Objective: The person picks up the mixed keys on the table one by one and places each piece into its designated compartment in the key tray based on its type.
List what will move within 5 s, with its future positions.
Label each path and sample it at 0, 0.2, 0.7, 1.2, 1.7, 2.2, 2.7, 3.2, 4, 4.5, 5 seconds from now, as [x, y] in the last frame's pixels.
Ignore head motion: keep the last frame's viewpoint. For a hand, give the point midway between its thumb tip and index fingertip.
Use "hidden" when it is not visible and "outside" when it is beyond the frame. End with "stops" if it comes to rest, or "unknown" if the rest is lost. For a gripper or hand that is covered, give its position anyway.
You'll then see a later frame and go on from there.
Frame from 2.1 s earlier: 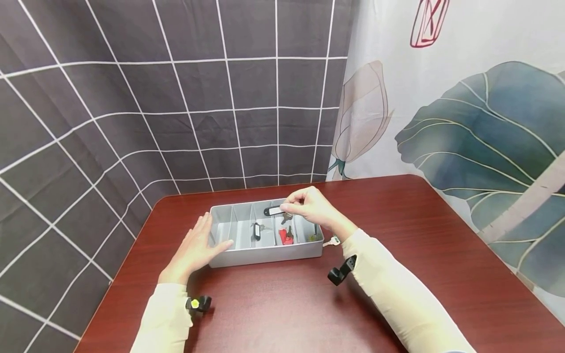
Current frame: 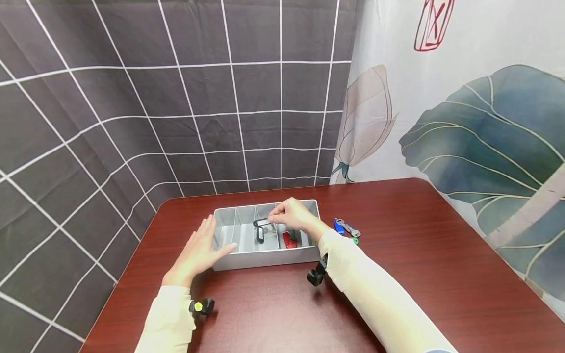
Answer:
key with black tag: [262, 223] [268, 236] stops
right hand: [271, 220] [271, 219] [272, 216] [289, 206] [322, 203] [357, 211] [366, 218] [364, 225] [360, 234] [367, 231] [374, 231]

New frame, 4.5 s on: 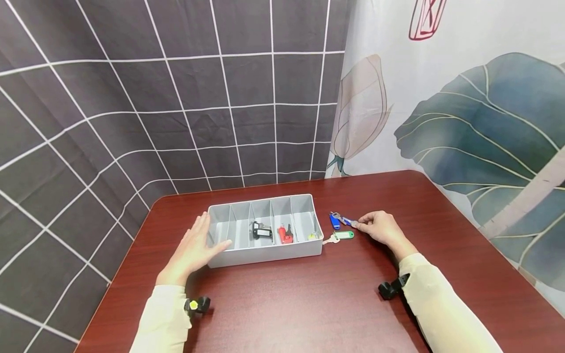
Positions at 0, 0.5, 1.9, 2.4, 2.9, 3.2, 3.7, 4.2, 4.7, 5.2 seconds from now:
silver key with blue tag: [349, 222] [353, 221] [357, 220] [356, 220] [356, 217] [354, 215] [349, 209] [345, 207] [338, 209] [324, 209]
right hand: [363, 225] [370, 225] [369, 226] [369, 226] [368, 224] [365, 221] [360, 215] [356, 212] [348, 214] [335, 215]

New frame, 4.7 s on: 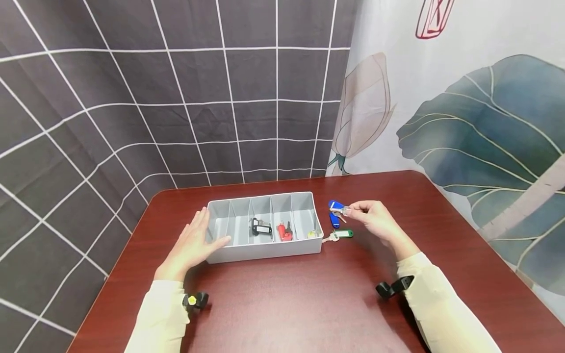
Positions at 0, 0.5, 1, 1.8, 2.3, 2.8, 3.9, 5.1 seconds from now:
silver key with blue tag: [339, 208] [325, 208] [297, 206] [269, 210] [258, 214] [244, 223] [236, 230] [238, 233]
right hand: [349, 213] [335, 214] [310, 213] [284, 216] [271, 219] [257, 224] [248, 229] [241, 228]

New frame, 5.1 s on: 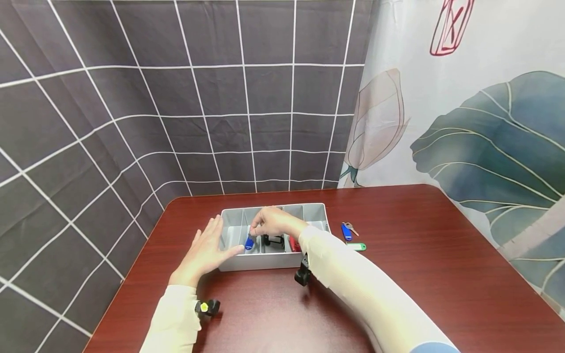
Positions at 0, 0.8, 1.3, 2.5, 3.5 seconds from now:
right hand: [254, 236] [272, 212] [313, 202] [364, 213] [356, 229]

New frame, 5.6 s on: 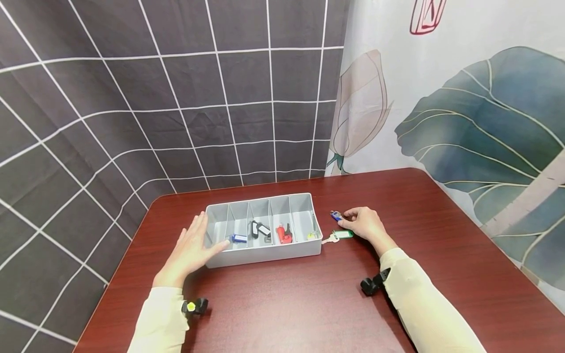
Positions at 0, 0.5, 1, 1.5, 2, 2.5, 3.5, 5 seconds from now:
brass key with blue tag: [337, 216] [340, 217] [340, 217] [339, 217] [341, 217] [340, 209] [331, 198] [260, 213]
right hand: [346, 220] [350, 220] [352, 223] [352, 218] [353, 217] [352, 211] [344, 199] [273, 211]

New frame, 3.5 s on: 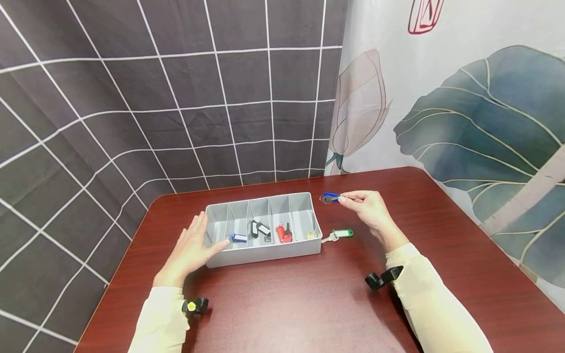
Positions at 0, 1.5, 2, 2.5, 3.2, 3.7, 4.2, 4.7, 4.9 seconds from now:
brass key with blue tag: [330, 197] [260, 212] [244, 219] [235, 222] [236, 224] [237, 227] [238, 230] [238, 243] [238, 243]
right hand: [344, 198] [273, 210] [255, 218] [247, 221] [245, 222] [244, 223] [244, 223] [245, 221] [249, 218]

